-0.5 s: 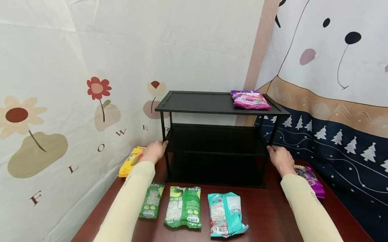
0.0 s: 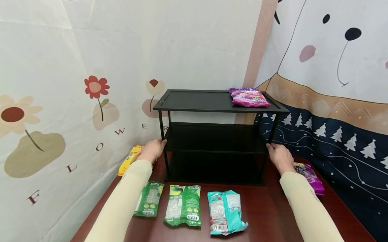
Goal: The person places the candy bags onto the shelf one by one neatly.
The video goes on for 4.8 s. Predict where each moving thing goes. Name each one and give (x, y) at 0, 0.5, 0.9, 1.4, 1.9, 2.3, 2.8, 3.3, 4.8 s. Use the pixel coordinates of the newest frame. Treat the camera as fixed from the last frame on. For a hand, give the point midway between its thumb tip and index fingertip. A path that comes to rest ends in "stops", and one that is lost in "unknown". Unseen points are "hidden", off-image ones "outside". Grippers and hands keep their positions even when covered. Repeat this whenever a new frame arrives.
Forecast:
green Fox's candy bag: (146, 200) (146, 200) (146, 200) (146, 200) (146, 200) (146, 200) (143, 201) (144, 200) (138, 196)
left hand: (159, 144) (158, 139) (146, 146) (136, 160) (129, 181) (130, 190) (132, 196) (133, 192) (126, 185)

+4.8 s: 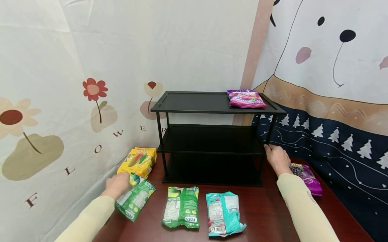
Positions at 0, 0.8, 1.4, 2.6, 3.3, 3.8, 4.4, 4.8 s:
green Fox's candy bag: (135, 198) (126, 190) (128, 188) (148, 197) (145, 198) (146, 198) (140, 201) (140, 203)
left hand: (124, 186) (120, 175) (125, 174) (148, 181) (134, 185) (139, 193) (140, 196) (139, 192)

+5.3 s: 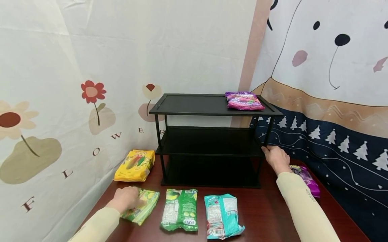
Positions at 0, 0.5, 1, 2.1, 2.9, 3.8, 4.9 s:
green Fox's candy bag: (139, 206) (139, 206) (137, 206) (137, 206) (141, 204) (141, 197) (149, 173)
left hand: (135, 204) (136, 199) (138, 198) (127, 200) (128, 199) (131, 186) (140, 161)

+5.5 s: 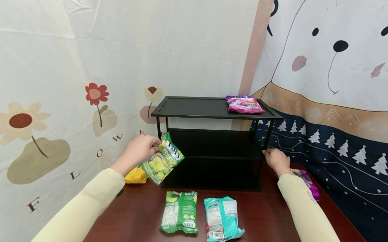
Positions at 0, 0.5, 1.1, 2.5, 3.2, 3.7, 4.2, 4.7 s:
green Fox's candy bag: (162, 159) (175, 147) (185, 123) (188, 108) (191, 108) (190, 108) (191, 106) (192, 105)
left hand: (153, 147) (166, 133) (171, 110) (175, 101) (188, 112) (182, 113) (184, 112) (186, 111)

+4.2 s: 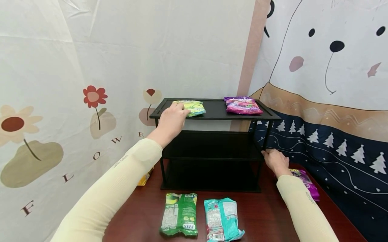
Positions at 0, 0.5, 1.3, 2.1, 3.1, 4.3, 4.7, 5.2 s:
left hand: (182, 114) (184, 113) (188, 114) (185, 125) (159, 179) (164, 209) (165, 208) (160, 206)

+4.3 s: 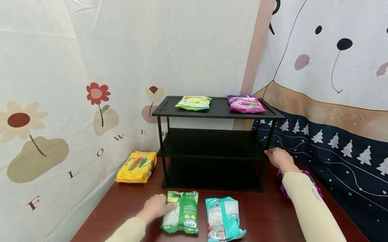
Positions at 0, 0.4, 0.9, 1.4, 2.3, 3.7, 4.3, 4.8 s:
green Fox's candy bag: (181, 212) (182, 213) (182, 212) (178, 210) (164, 196) (172, 189) (170, 209) (170, 208)
left hand: (166, 207) (166, 205) (161, 204) (159, 198) (155, 178) (169, 189) (167, 192) (168, 204)

